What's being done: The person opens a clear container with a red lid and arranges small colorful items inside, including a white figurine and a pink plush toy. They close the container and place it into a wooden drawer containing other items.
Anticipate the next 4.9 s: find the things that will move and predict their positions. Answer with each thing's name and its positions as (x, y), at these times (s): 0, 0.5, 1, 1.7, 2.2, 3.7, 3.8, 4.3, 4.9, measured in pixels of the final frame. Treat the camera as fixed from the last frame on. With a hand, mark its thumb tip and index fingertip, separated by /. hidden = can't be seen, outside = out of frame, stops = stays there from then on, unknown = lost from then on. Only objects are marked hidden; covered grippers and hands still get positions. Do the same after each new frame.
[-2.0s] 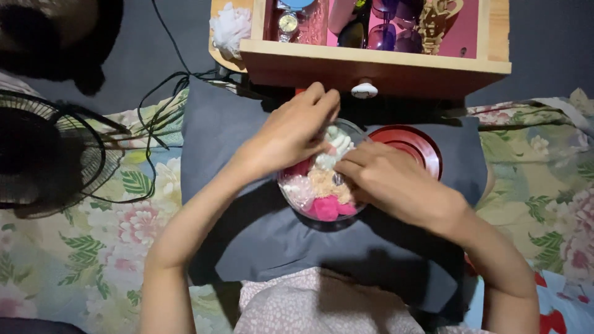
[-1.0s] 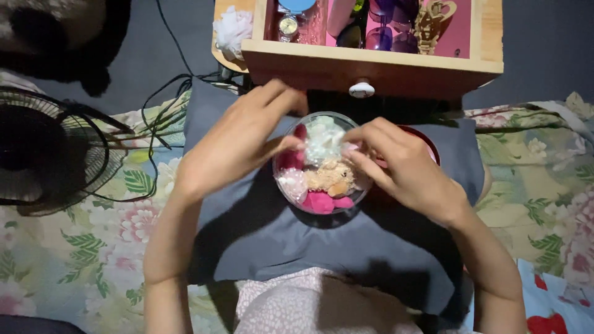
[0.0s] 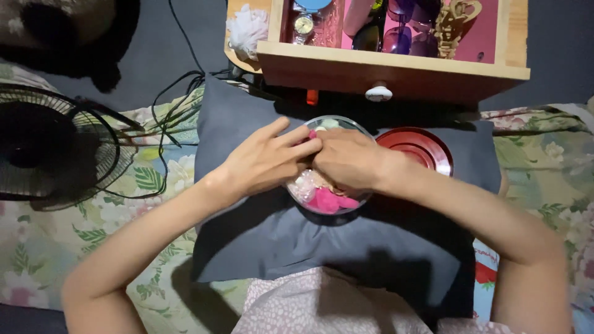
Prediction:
clear plastic container of plush toys: (330, 169) (331, 170) (330, 170) (336, 162) (346, 163) (344, 153) (342, 154) (348, 150) (331, 182)
left hand: (299, 169)/(300, 164) (297, 167)/(290, 174) (294, 170)/(286, 176) (292, 176)/(299, 168) (306, 173)/(307, 175) (321, 173)/(321, 127) (332, 172)/(317, 130) (266, 140)/(280, 132) (297, 219)/(274, 165)
right hand: (325, 188)/(325, 165) (318, 174)/(317, 163) (310, 170)/(317, 175) (303, 216)/(317, 192) (312, 196)/(322, 195) (380, 161)/(374, 149) (375, 158)/(372, 152) (352, 198)/(346, 182) (364, 161)/(342, 163)

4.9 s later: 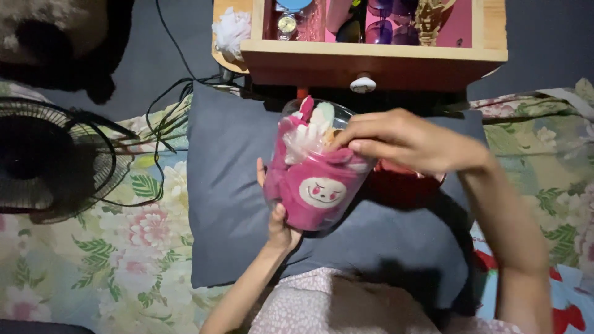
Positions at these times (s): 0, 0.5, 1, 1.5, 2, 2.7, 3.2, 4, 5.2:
clear plastic container of plush toys: (320, 169) (326, 160) (328, 162) (330, 163) (317, 161) (316, 160) (309, 157) stops
left hand: (292, 212)/(269, 163) (271, 175)/(301, 160) (293, 178)/(293, 152) (288, 181)/(285, 152) (283, 196)/(265, 154) (293, 213)/(262, 169) (331, 207)/(249, 154) (328, 205)/(258, 163) (323, 206)/(256, 158)
right hand: (353, 148)/(332, 152) (339, 144)/(328, 150) (328, 157)/(320, 153) (331, 155)/(329, 159) (340, 131)/(323, 113) (343, 118)/(320, 102) (347, 152)/(335, 138) (338, 167)/(310, 149) (344, 141)/(333, 158)

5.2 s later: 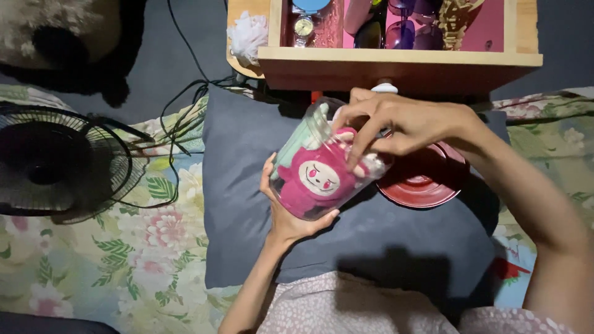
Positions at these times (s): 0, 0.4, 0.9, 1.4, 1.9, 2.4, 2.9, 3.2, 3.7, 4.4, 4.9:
clear plastic container of plush toys: (327, 161) (329, 163) (329, 164) (331, 166) (333, 166) (353, 187) (343, 161) (342, 162) (346, 162) stops
left hand: (338, 214)/(269, 165) (337, 215)/(270, 164) (341, 212)/(279, 168) (339, 227)/(276, 175) (343, 222)/(280, 174) (339, 246)/(301, 176) (343, 218)/(292, 157) (343, 221)/(291, 162) (347, 221)/(296, 162) (346, 224)/(299, 160) (345, 223)/(301, 158)
right hand: (362, 151)/(350, 169) (364, 144)/(358, 143) (356, 171)/(337, 160) (372, 137)/(356, 128) (360, 148)/(354, 146) (382, 166)/(375, 173) (388, 156)/(383, 151) (378, 144)/(366, 152) (370, 172)/(381, 171) (350, 143)/(363, 146) (367, 164)/(343, 159)

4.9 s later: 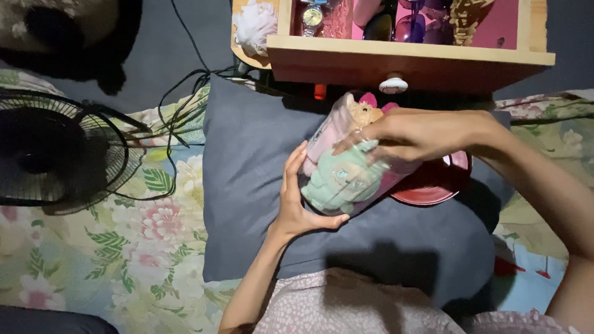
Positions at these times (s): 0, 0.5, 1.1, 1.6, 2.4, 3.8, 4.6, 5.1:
clear plastic container of plush toys: (355, 160) (353, 158) (355, 161) (357, 159) (351, 159) (354, 160) (368, 171) (367, 171)
left hand: (348, 219)/(305, 151) (346, 215)/(300, 152) (351, 220)/(305, 156) (350, 219)/(306, 153) (358, 216)/(297, 160) (364, 210)/(306, 167) (355, 220)/(312, 155) (366, 233)/(312, 176)
right hand: (374, 159)/(350, 153) (371, 142)/(352, 123) (388, 176)/(375, 174) (376, 155)/(364, 162) (401, 123)/(391, 127) (367, 166)/(350, 156) (412, 166)/(385, 150) (412, 156)/(378, 150)

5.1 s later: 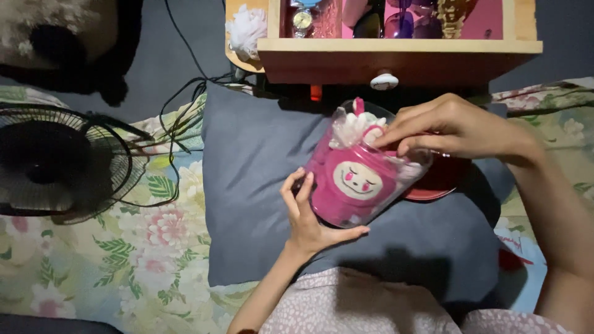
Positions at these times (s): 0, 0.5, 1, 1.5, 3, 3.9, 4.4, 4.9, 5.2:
clear plastic container of plush toys: (363, 167) (342, 155) (342, 153) (345, 156) (327, 192) (348, 180) stops
left hand: (366, 229)/(310, 175) (357, 210)/(284, 160) (355, 208)/(289, 157) (356, 210)/(289, 160) (326, 252)/(270, 185) (311, 166)/(298, 165) (320, 149)/(320, 132) (315, 154)/(310, 143) (325, 168)/(316, 177)
right hand: (405, 149)/(372, 145) (379, 142)/(360, 127) (359, 139)/(342, 148) (372, 139)/(361, 142) (376, 151)/(355, 120) (371, 169)/(366, 157) (361, 161)/(366, 148) (390, 170)/(379, 151) (361, 190)/(345, 164)

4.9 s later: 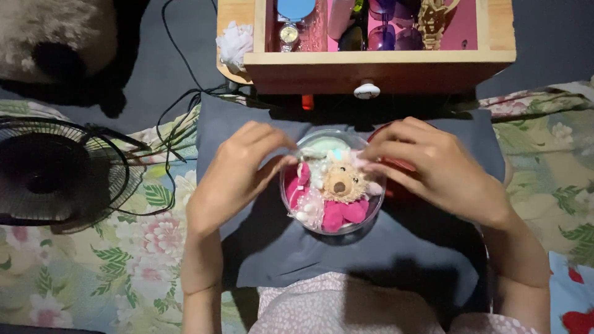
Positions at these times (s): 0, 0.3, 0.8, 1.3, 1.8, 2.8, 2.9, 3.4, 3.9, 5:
round red lid: (405, 167) (405, 167) (405, 167) (405, 167) (405, 167) (405, 167) (405, 167) (406, 166) (418, 171) (346, 189)
left hand: (297, 160)/(293, 151) (311, 175)/(302, 183) (313, 187)/(316, 174) (327, 193)/(329, 192) (294, 192)/(313, 199) (346, 202)/(351, 133) (346, 215)/(353, 131) (355, 203)/(356, 133) (334, 206)/(321, 150) (262, 181)/(314, 128)
right hand: (369, 175)/(359, 157) (344, 195)/(328, 170) (336, 193)/(335, 177) (331, 191)/(346, 187) (358, 183)/(347, 151) (385, 169)/(377, 132) (402, 158)/(399, 126) (433, 132)/(429, 129) (436, 155)/(439, 135) (328, 236)/(323, 217)

